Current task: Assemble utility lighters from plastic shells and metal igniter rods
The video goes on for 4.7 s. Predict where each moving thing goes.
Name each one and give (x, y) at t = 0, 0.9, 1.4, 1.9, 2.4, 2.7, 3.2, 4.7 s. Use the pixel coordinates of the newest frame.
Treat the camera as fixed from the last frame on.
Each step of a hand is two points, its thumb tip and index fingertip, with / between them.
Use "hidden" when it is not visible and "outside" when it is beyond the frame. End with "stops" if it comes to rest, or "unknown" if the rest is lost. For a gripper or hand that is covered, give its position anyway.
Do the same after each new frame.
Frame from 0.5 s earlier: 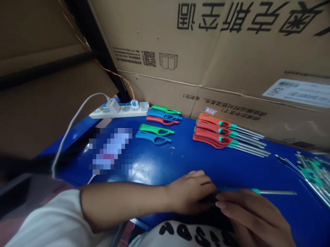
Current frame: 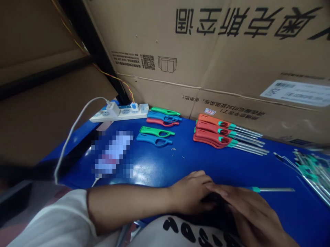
blue utility lighter: (222, 196) (224, 200) (223, 188) (220, 187) (220, 187) (220, 186) (219, 188) (225, 188)
left hand: (215, 207)/(215, 195) (214, 200)/(215, 200) (213, 194)/(221, 188) (213, 190)/(218, 186) (214, 192)/(218, 184) (213, 192)/(218, 185) (213, 192)/(215, 187) (215, 192)/(221, 184)
right hand: (236, 207)/(218, 198) (234, 206)/(222, 206) (243, 195)/(230, 181) (230, 188)/(226, 184) (234, 189)/(227, 187) (237, 185)/(222, 175) (230, 187)/(225, 186) (234, 184)/(226, 167)

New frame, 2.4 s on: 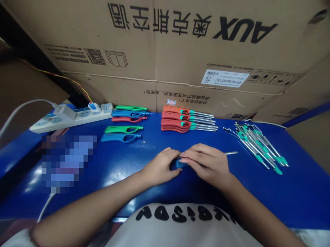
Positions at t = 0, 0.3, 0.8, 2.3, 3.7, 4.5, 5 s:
blue utility lighter: (183, 163) (183, 162) (182, 163) (187, 162) (184, 136) stops
small red-handled screwdriver: (185, 156) (183, 154) hidden hidden (231, 132) hidden hidden
blue plastic shell half (base): (129, 115) (129, 115) (129, 115) (129, 115) (129, 115) (134, 116) (140, 111)
blue plastic shell half (cover): (129, 113) (129, 113) (129, 113) (129, 113) (129, 113) (134, 115) (141, 108)
left hand: (181, 169)/(183, 162) (180, 170)/(183, 162) (180, 170)/(181, 165) (182, 169)/(185, 161) (166, 139)/(166, 131) (138, 120)/(136, 118) (145, 117)/(143, 118)
right hand: (185, 158)/(180, 158) (188, 155)/(175, 150) (183, 158)/(178, 157) (187, 155)/(178, 143) (231, 133)/(227, 132) (222, 137)/(219, 128) (215, 137)/(213, 126)

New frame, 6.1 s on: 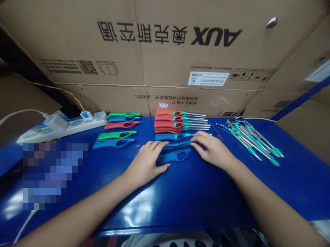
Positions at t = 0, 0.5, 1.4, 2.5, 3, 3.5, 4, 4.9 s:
blue plastic shell half (base): (172, 157) (170, 158) (182, 160) (178, 158) (175, 157) (175, 158) (176, 158) (178, 157)
blue plastic shell half (cover): (177, 146) (190, 142) (178, 149) (173, 146) stops
metal igniter rod with wires and teal collar: hidden hidden hidden (235, 125) (199, 139) (196, 144) (196, 156) (198, 157)
left hand: (169, 163)/(170, 143) (160, 167)/(162, 157) (174, 173)/(181, 161) (166, 163)/(172, 155) (165, 162)/(169, 156) (170, 159)/(168, 142) (168, 154)/(171, 150) (170, 157)/(174, 155)
right hand: (193, 144)/(191, 145) (198, 145)/(202, 148) (193, 152)/(204, 156) (235, 131)/(235, 129) (201, 144)/(199, 141) (196, 147)/(197, 146) (196, 156)/(195, 160) (198, 157)/(199, 158)

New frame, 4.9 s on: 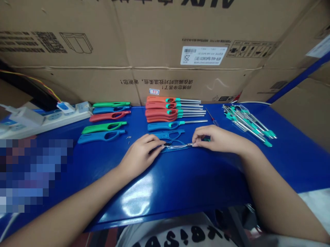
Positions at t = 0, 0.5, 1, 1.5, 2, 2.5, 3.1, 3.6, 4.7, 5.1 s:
blue plastic shell half (base): (171, 146) (171, 146) (170, 147) (170, 147) (170, 148) (169, 151) stops
metal igniter rod with wires and teal collar: (192, 144) (192, 145) (190, 146) (190, 146) (191, 148) (189, 149) (187, 150) stops
left hand: (164, 147)/(168, 144) (163, 146)/(167, 144) (163, 147)/(166, 145) (163, 147)/(166, 144) (162, 148)/(167, 145) (163, 151)/(168, 148) (163, 151)/(169, 149) (163, 152)/(168, 149) (164, 162)/(166, 149) (163, 159)/(169, 148)
right hand: (193, 144)/(193, 146) (192, 145)/(194, 148) (192, 145)/(193, 149) (193, 144)/(195, 149) (192, 148)/(194, 151) (185, 150)/(191, 149) (181, 154)/(180, 151) (184, 155)/(184, 154) (180, 155)/(183, 153) (178, 160)/(184, 155)

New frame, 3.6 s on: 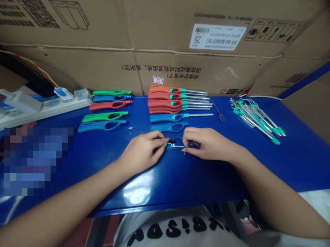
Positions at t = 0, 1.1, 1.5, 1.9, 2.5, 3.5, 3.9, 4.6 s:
left hand: (166, 145)/(171, 141) (166, 155)/(168, 142) (165, 152)/(172, 141) (167, 153)/(174, 150) (165, 153)/(176, 148) (164, 153)/(177, 148) (164, 153)/(177, 149) (167, 152)/(177, 149)
right hand: (186, 149)/(187, 147) (183, 149)/(186, 147) (181, 153)/(187, 148) (186, 147)/(188, 149) (183, 147)/(185, 148) (183, 147)/(184, 147) (183, 150)/(181, 150) (184, 151)/(179, 152)

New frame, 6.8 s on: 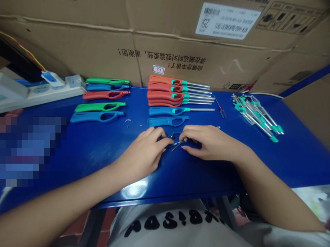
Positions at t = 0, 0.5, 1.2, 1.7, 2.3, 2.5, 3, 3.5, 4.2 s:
metal igniter rod with wires and teal collar: (189, 139) (189, 140) (195, 137) (199, 137) (200, 139) (200, 140) (200, 140) (198, 140) (191, 140)
small teal plastic trigger: hidden hidden hidden hidden (240, 104) (240, 104) (208, 110) (196, 125) (179, 135)
left hand: (164, 147)/(174, 144) (162, 148)/(175, 146) (164, 145)/(175, 142) (164, 142)/(173, 134) (163, 144)/(175, 135) (166, 147)/(175, 141) (170, 145)/(172, 145) (173, 150)/(171, 151) (170, 148)/(170, 139)
right hand: (185, 148)/(181, 144) (188, 146)/(184, 145) (202, 122)/(200, 123) (255, 109)/(253, 107) (236, 106)/(238, 105) (235, 105)/(238, 104) (208, 107)/(207, 105) (196, 126)/(201, 121) (185, 136)/(185, 138)

